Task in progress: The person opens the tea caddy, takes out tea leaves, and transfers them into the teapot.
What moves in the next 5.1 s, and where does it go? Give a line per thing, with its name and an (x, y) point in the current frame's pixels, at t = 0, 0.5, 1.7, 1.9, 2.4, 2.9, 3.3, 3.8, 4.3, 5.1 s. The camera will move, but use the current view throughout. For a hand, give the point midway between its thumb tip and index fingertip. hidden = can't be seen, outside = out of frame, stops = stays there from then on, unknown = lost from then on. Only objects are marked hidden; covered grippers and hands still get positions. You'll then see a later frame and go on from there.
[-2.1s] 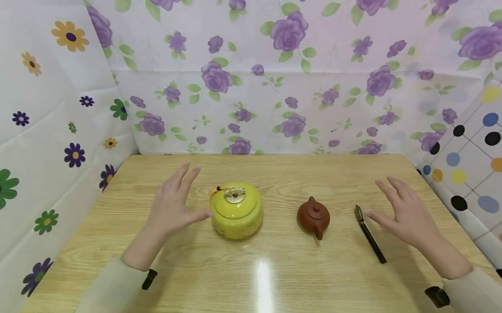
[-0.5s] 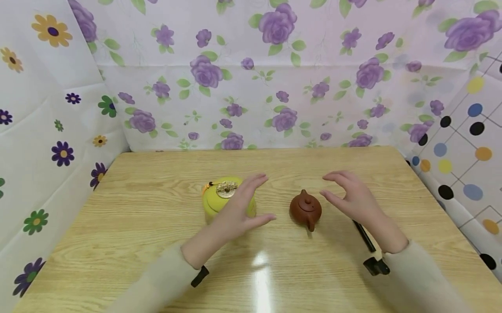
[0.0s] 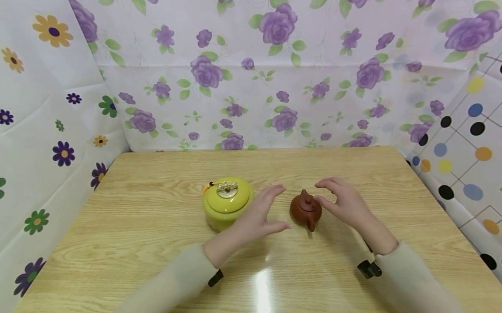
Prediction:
brown clay teapot lid: (307, 204) (307, 204) (307, 204) (307, 204) (307, 203) (310, 210) (310, 228) (313, 249) (312, 263) (310, 262)
left hand: (285, 204) (292, 204) (298, 203) (298, 203) (298, 203) (298, 203) (298, 203) (298, 203) (299, 202) (299, 199)
right hand: (311, 191) (307, 195) (304, 199) (303, 199) (304, 198) (307, 207) (308, 225) (306, 246) (305, 260) (299, 247)

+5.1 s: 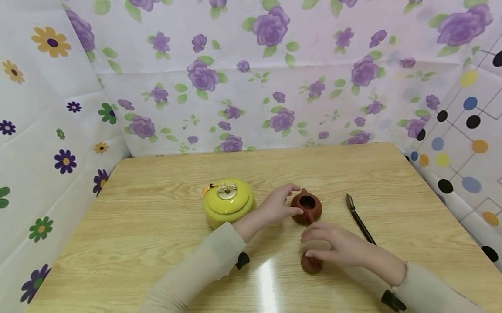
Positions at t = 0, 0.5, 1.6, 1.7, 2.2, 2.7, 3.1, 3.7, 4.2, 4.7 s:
left hand: (298, 198) (285, 180) (226, 168) (224, 169) (227, 182) (229, 186) stops
right hand: (299, 246) (287, 231) (247, 196) (245, 195) (241, 197) stops

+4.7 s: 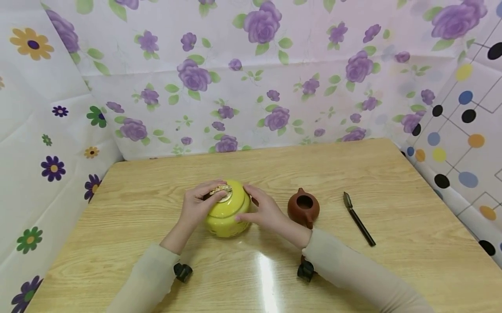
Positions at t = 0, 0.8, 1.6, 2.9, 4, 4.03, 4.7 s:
yellow tea caddy lid with tassel: (225, 196) (224, 197) (205, 189) (176, 219) (181, 232) stops
left hand: (223, 188) (222, 186) (202, 180) (173, 208) (180, 220) stops

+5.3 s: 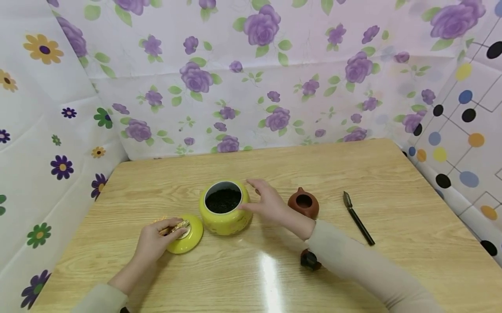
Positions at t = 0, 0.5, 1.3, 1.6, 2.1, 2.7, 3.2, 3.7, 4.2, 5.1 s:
left hand: (184, 222) (182, 208) (201, 196) (206, 198) (209, 202) stops
right hand: (239, 191) (249, 184) (281, 190) (292, 195) (310, 202) (330, 204) (345, 211) (353, 222) (355, 226) (357, 222)

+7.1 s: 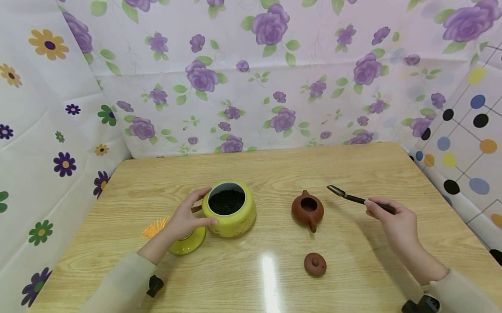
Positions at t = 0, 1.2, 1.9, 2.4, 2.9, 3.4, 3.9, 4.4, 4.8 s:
dark long-handled tea scoop: (358, 200) (351, 193) (337, 187) (321, 183) (304, 181) (285, 182) (264, 181) (252, 185) (247, 182)
right hand: (359, 199) (358, 190) (348, 184) (331, 175) (313, 170) (294, 168) (275, 167) (261, 169) (252, 169)

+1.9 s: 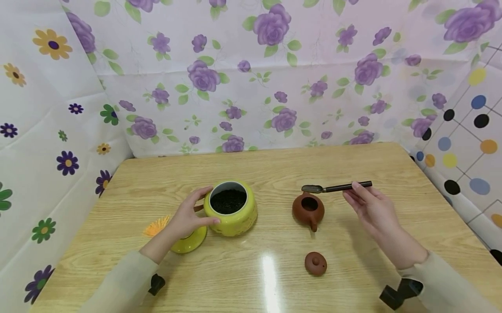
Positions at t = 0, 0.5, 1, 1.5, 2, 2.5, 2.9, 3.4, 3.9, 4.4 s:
dark long-handled tea scoop: (337, 187) (322, 183) (305, 180) (286, 181) (265, 180) (253, 184) (248, 181) (242, 183) (239, 190) (240, 192)
right hand: (348, 184) (332, 174) (314, 169) (295, 168) (276, 167) (262, 169) (253, 168) (243, 173) (237, 182) (238, 185)

